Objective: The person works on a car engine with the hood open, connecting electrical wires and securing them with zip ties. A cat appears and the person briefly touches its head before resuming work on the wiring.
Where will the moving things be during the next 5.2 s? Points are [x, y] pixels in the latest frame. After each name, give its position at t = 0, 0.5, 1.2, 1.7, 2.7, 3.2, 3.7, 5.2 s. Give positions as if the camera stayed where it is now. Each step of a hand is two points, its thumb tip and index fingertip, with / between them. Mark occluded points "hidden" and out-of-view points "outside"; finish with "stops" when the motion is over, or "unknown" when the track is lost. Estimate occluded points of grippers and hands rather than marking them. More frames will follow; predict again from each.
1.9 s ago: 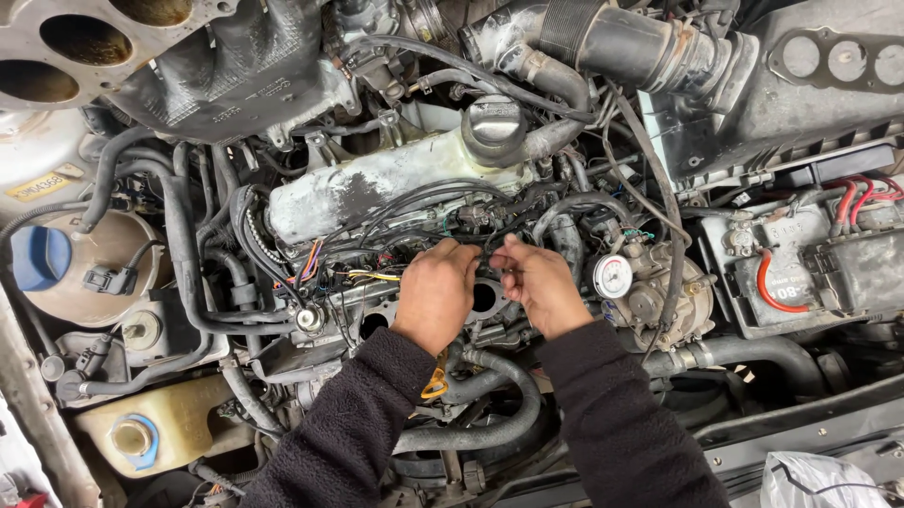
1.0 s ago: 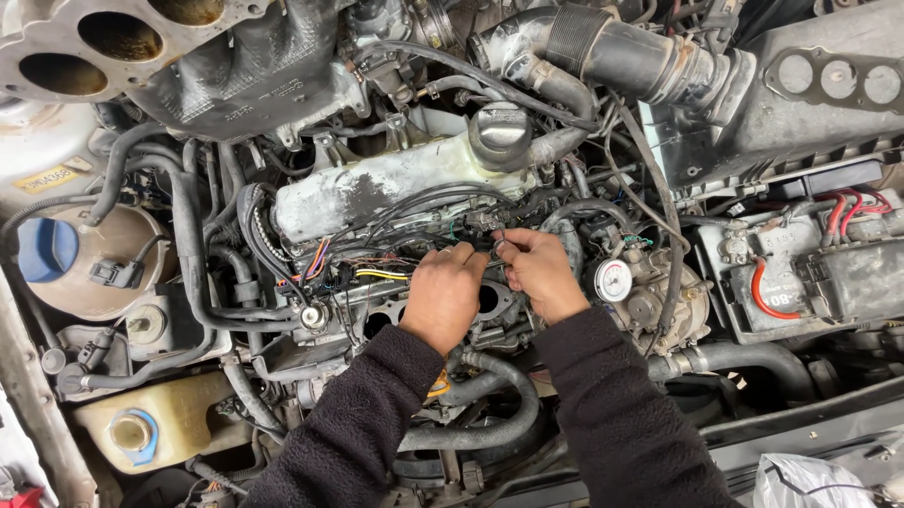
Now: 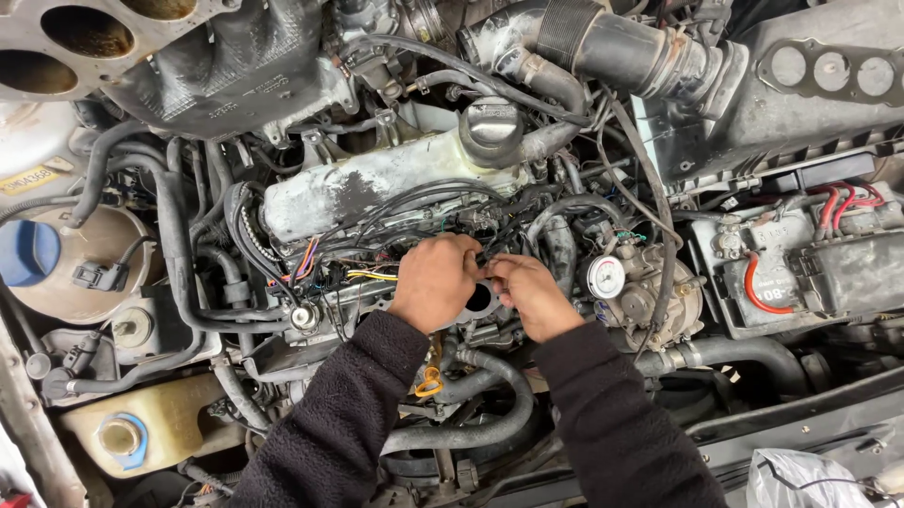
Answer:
bundle of colored engine wires: [479, 267] [482, 259] [488, 254] [456, 270] [470, 253] [475, 251] [472, 246] [478, 251]
left hand: [469, 255]/[474, 251] [466, 265]/[483, 256] [477, 237]/[465, 240] [469, 325]/[469, 326] [463, 259]/[456, 259] [468, 238]/[461, 240] [496, 282]/[489, 266] [485, 293]/[489, 277]
right hand: [496, 263]/[485, 265] [504, 243]/[496, 257] [503, 239]/[501, 252] [495, 239]/[493, 254] [474, 248]/[477, 250] [505, 238]/[497, 241] [498, 234]/[487, 237] [502, 242]/[496, 240]

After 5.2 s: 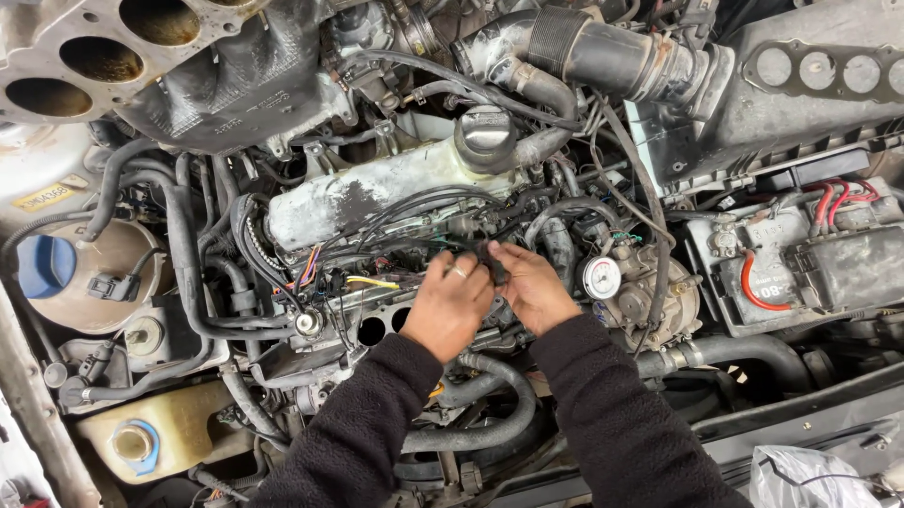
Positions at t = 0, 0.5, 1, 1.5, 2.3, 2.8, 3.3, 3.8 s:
left hand: [478, 300]/[482, 284] [472, 262]/[462, 262] [466, 275]/[461, 279] [468, 245]/[461, 244] [474, 253]/[459, 260] [472, 259]/[462, 257] [502, 262]/[501, 282] [492, 256]/[505, 261]
right hand: [497, 249]/[491, 247] [485, 265]/[479, 253] [509, 241]/[501, 245] [503, 249]/[501, 248] [511, 244]/[520, 233] [531, 321]/[550, 297] [496, 344]/[497, 325] [491, 245]/[494, 261]

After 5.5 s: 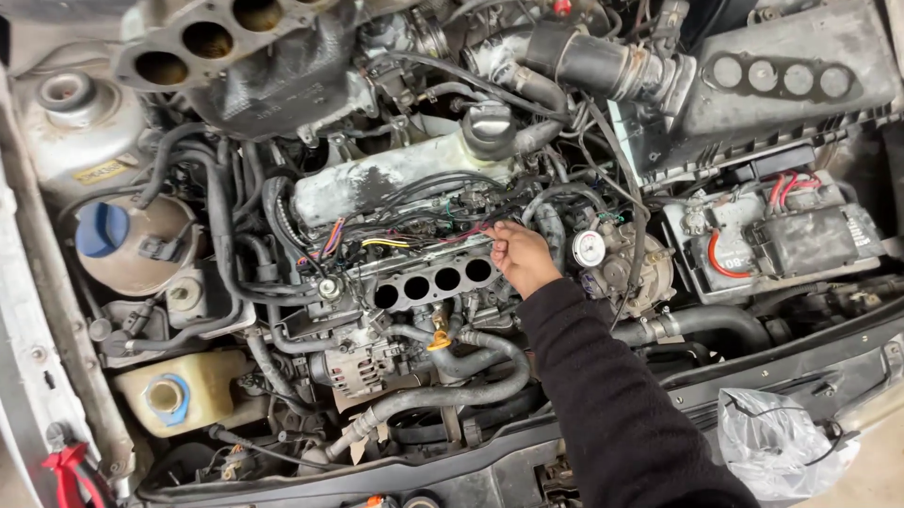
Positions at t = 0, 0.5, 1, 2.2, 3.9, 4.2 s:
bundle of colored engine wires: [465, 234] [459, 239] [454, 243] [425, 239] [433, 249] [433, 249]
right hand: [500, 229]/[498, 225] [490, 226]/[490, 225] [486, 224]/[482, 224] [434, 237]/[431, 226] unknown

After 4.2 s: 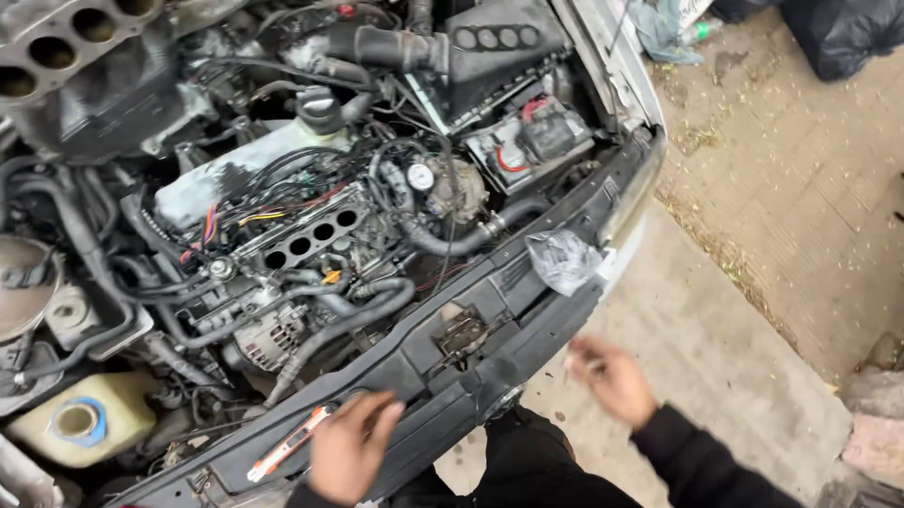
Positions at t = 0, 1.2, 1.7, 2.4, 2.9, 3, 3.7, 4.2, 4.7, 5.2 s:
clear plastic bag: [565, 261] [575, 262] [580, 241] [580, 231] [592, 201] [582, 195] hidden hidden hidden hidden
thin black tubing: [562, 250] [612, 215] [593, 215] [526, 225] [412, 248] [380, 245] [295, 214] stops
left hand: [398, 408]/[390, 396] [575, 257]/[579, 243] [602, 219]/[594, 210] [473, 274]/[465, 265] [397, 259]/[393, 248] [374, 248]/[370, 238] [259, 209]/[267, 210] [254, 204]/[262, 209] stops
right hand: [571, 365]/[570, 347] [639, 178]/[628, 174] [630, 161]/[619, 158] [623, 157]/[620, 152] [462, 208]/[447, 178] [412, 210]/[401, 198] [322, 192]/[321, 192] [328, 190]/[324, 185] [331, 190]/[327, 185] [331, 192]/[332, 189]

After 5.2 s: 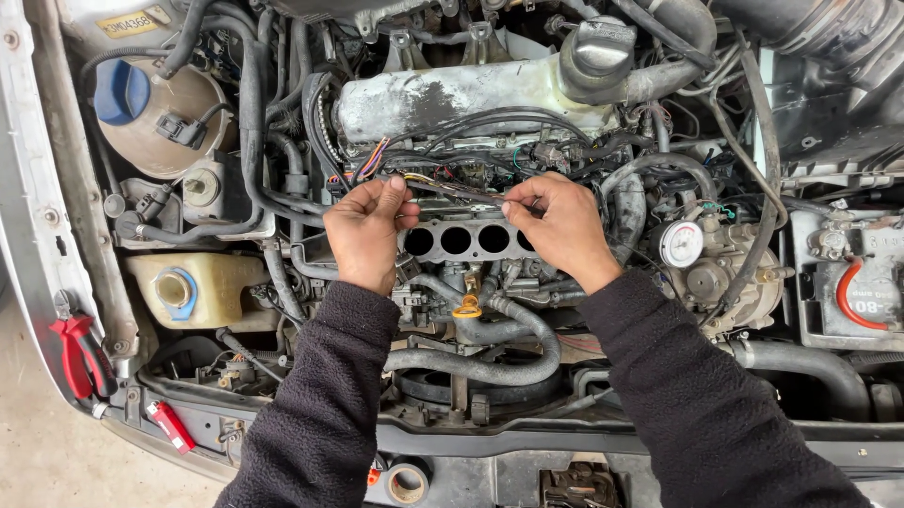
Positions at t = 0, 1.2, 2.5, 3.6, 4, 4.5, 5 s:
red-handled cutting pliers: [76, 341] [76, 341] [493, 483] [480, 374] [471, 336] [602, 399] [537, 321]
thin black tubing: [455, 190] [589, 384] [561, 368] [599, 354] [586, 369] [644, 386] [612, 363]
left hand: [399, 179]/[405, 186] [379, 464]/[371, 427] outside/[490, 469] [533, 417]/[518, 406] [547, 378]/[542, 388] [645, 431]/[618, 420] [605, 352]/[604, 352]
right hand: [506, 208]/[511, 202] [628, 418]/[623, 408] [601, 423]/[592, 400] [628, 377]/[610, 385] [639, 377]/[594, 366] [667, 364]/[628, 317] [654, 362]/[628, 343]

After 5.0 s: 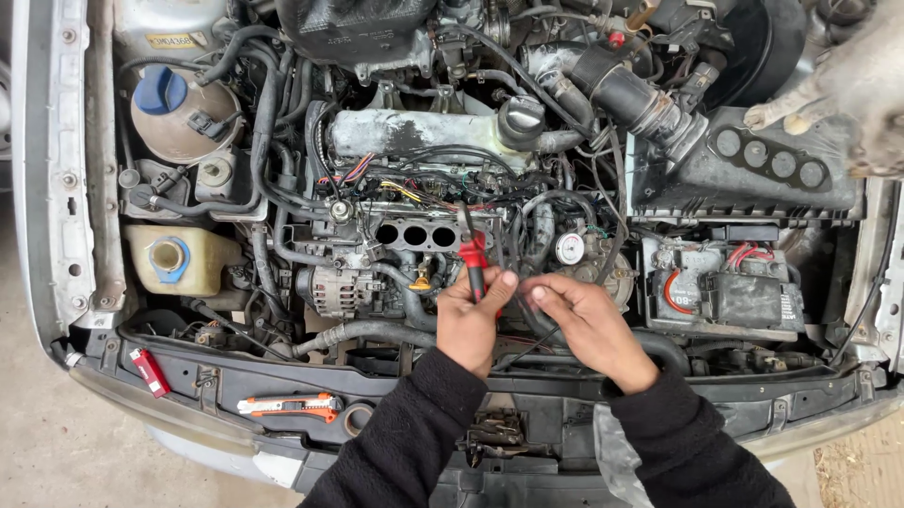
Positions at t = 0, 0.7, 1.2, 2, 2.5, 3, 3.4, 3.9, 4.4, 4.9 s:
red-handled cutting pliers: [473, 255] [487, 245] [488, 228] [484, 220] [467, 206] [495, 278] [512, 296] [513, 293] stops
clear plastic bag: [616, 454] [615, 458] [604, 455] [605, 450] [613, 450] [616, 458] [580, 453] [568, 459] stops
thin black tubing: [517, 289] [527, 252] [535, 249] [530, 250] [521, 248] [548, 248] [540, 256] [533, 258] stops
left hand: [513, 279]/[512, 281] [522, 263]/[525, 256] [524, 244]/[528, 238] [521, 238]/[526, 235] [509, 220]/[511, 225] [494, 310]/[480, 295] [507, 332]/[488, 314] [505, 328]/[485, 312] [505, 328]/[488, 312] [517, 320]/[493, 305]
right hand: [541, 286]/[528, 281] [542, 270]/[536, 262] [546, 269]/[543, 256] [540, 269]/[536, 254] [543, 272]/[530, 267] [556, 258]/[542, 261] [545, 260]/[532, 261] [539, 263]/[527, 266] stops

